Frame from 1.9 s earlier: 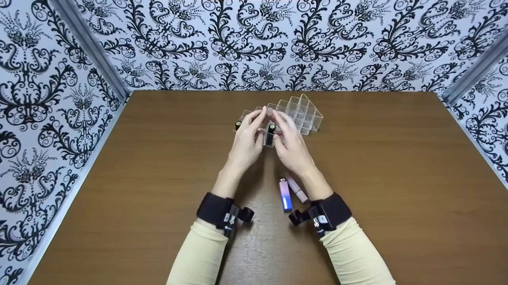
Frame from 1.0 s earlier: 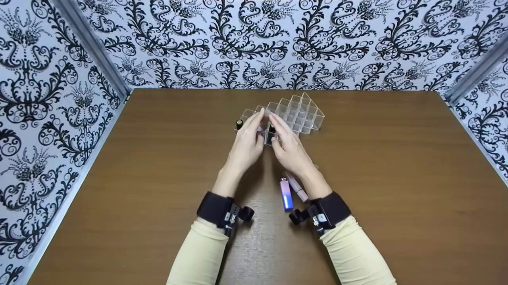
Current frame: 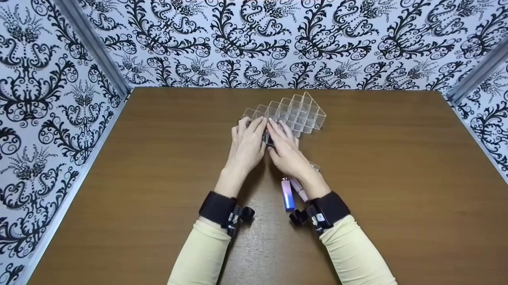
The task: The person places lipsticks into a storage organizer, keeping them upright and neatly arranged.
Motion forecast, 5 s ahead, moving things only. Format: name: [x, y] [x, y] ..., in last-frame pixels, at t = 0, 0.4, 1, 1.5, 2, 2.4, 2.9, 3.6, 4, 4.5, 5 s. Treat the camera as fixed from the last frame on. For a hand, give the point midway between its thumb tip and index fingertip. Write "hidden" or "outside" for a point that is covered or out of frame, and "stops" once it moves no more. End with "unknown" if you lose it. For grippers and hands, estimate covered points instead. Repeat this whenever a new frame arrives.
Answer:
pink and blue gradient lipstick: [287, 195] [287, 195] [287, 195] [287, 195] [287, 195] [287, 195] [288, 194] [278, 189] [278, 161] [282, 138] [285, 125]
left hand: [265, 130] [266, 131] [268, 128] [267, 133] [277, 160] [280, 182] [285, 193] [278, 193] [278, 167] [284, 138] [281, 132]
right hand: [270, 137] [270, 141] [271, 138] [278, 145] [290, 167] [291, 174] [290, 184] [284, 183] [285, 161] [288, 138] [291, 123]

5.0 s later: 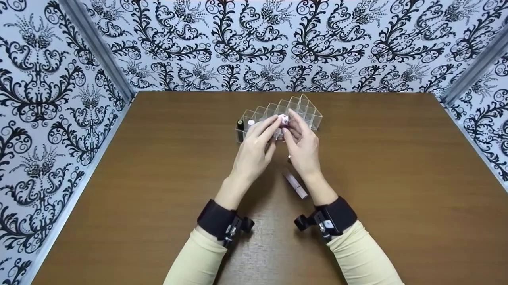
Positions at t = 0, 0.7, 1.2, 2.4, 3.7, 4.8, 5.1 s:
pink and blue gradient lipstick: [282, 124] [269, 114] [259, 110] [256, 117] [254, 122] stops
left hand: [278, 130] [266, 123] [258, 119] [256, 125] stops
right hand: [287, 123] [276, 121] [268, 119] [263, 128] [261, 134] [260, 133] [266, 131]

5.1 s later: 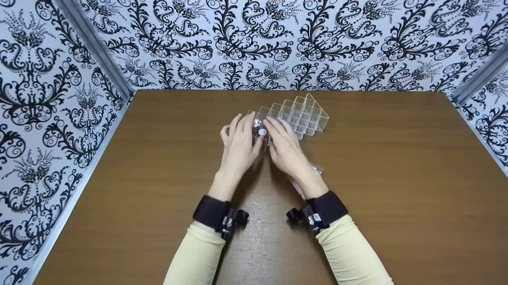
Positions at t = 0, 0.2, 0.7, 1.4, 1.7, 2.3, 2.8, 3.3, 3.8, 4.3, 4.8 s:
pale pink lip gloss tube: [298, 188] [298, 188] [298, 188] [298, 188] [297, 189] [292, 165] [287, 149] [273, 131] [259, 118] [251, 114] [258, 116]
left hand: [258, 127] [262, 126] [279, 143] [290, 178] [290, 180] [289, 155] [287, 141] [275, 127] [260, 117] [245, 113] [252, 118]
right hand: [270, 133] [277, 131] [290, 158] [301, 189] [298, 192] [290, 164] [287, 148] [281, 132] [269, 128] [267, 122] [273, 115]

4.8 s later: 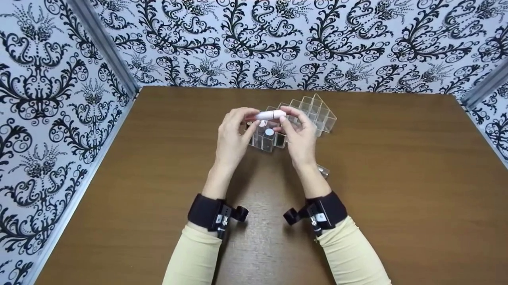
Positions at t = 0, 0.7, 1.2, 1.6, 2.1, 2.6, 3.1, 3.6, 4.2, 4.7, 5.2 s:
pale pink lip gloss tube: [266, 116] [270, 114] [268, 108] [265, 110] [261, 111] [260, 115] [257, 118] stops
left hand: [259, 118] [265, 116] [262, 114] [260, 115] [257, 118] [258, 120] [255, 125] [255, 126] [255, 126] [257, 120] [283, 130]
right hand: [281, 115] [276, 115] [274, 115] [269, 118] [265, 122] [264, 124] [261, 127] [259, 128] [260, 128] [273, 123] [303, 143]

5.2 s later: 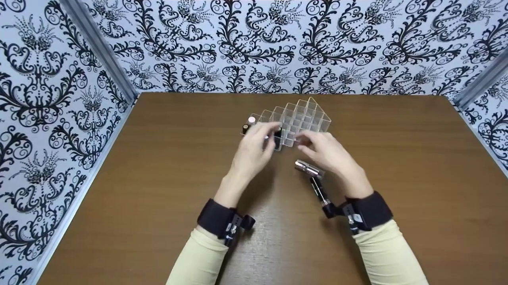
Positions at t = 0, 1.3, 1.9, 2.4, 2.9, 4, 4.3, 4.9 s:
metallic silver lipstick: [310, 169] [302, 162] [296, 142] [298, 128] [294, 118] [288, 115] [286, 117] [285, 121]
left hand: [278, 133] [298, 162] [291, 143] [291, 131] [285, 127] [283, 129] stops
right hand: [298, 145] [307, 163] [301, 145] [300, 128] [300, 117] [294, 119] [293, 121] [292, 125]

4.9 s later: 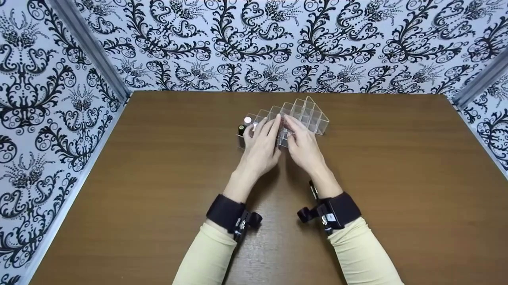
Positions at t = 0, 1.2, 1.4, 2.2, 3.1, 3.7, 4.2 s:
black lipstick with clear cap: [314, 190] [314, 190] [314, 190] [314, 190] [321, 200] [307, 188] [304, 161]
left hand: [280, 133] [280, 139] [280, 139] [296, 141] [317, 203] [306, 197] [300, 160]
right hand: [289, 126] [286, 134] [286, 135] [303, 134] [317, 186] [316, 187] [306, 163]

